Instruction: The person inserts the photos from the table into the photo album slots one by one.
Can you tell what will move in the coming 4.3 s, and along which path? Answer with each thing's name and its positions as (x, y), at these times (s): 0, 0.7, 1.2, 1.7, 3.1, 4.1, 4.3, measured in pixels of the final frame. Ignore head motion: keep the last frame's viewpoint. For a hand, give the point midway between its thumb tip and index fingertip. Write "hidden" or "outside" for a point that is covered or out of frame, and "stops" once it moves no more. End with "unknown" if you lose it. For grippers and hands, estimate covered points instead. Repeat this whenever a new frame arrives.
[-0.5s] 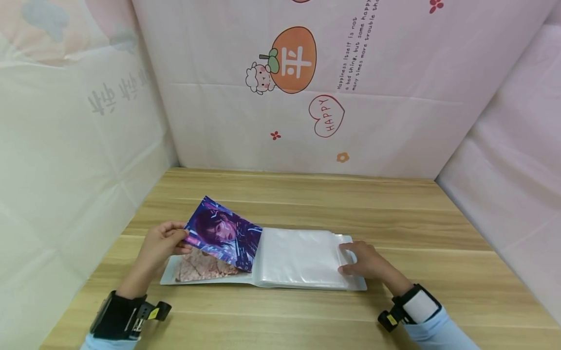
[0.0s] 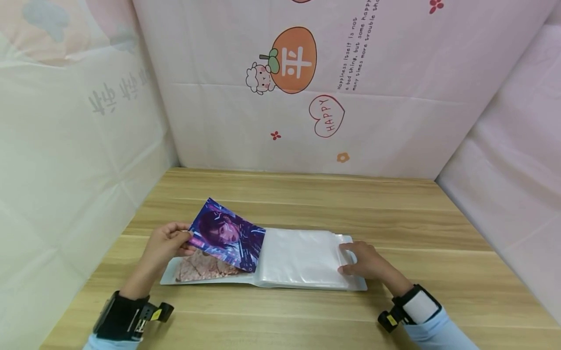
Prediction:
purple portrait photo: (228, 235) (228, 242) (227, 240) (231, 244) (253, 249) (273, 251) (273, 252)
left hand: (197, 232) (197, 241) (196, 239) (199, 243) (224, 247) (243, 248) (244, 248)

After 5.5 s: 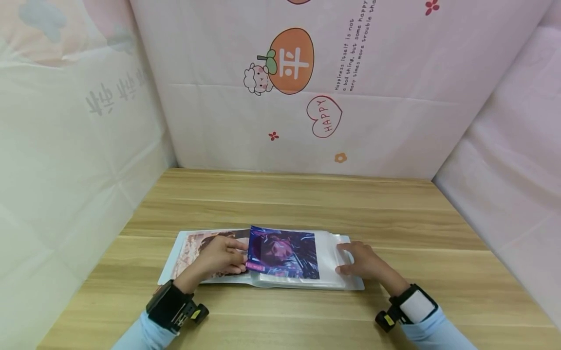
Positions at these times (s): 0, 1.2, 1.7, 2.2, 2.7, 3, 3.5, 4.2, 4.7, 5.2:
purple portrait photo: (283, 254) (295, 253) (299, 253) stops
left hand: (252, 254) (263, 254) (268, 254) (267, 254) (254, 232) (252, 233) (241, 233) (212, 232) (208, 232) (197, 227)

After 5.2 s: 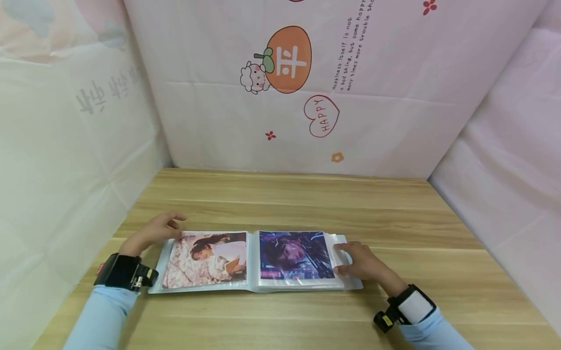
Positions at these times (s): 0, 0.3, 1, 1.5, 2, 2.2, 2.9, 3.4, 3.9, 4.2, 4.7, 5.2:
pale blue photo album: (256, 262) (256, 263) (255, 264) (255, 260) (255, 258) (256, 256) (264, 253) (274, 250) (290, 252) (296, 252) (301, 249) (304, 253)
left hand: (191, 228) (180, 236) (172, 252) (170, 248) (181, 248) (189, 247) (229, 245) (243, 246) (254, 250) (259, 256) (265, 271) (270, 275)

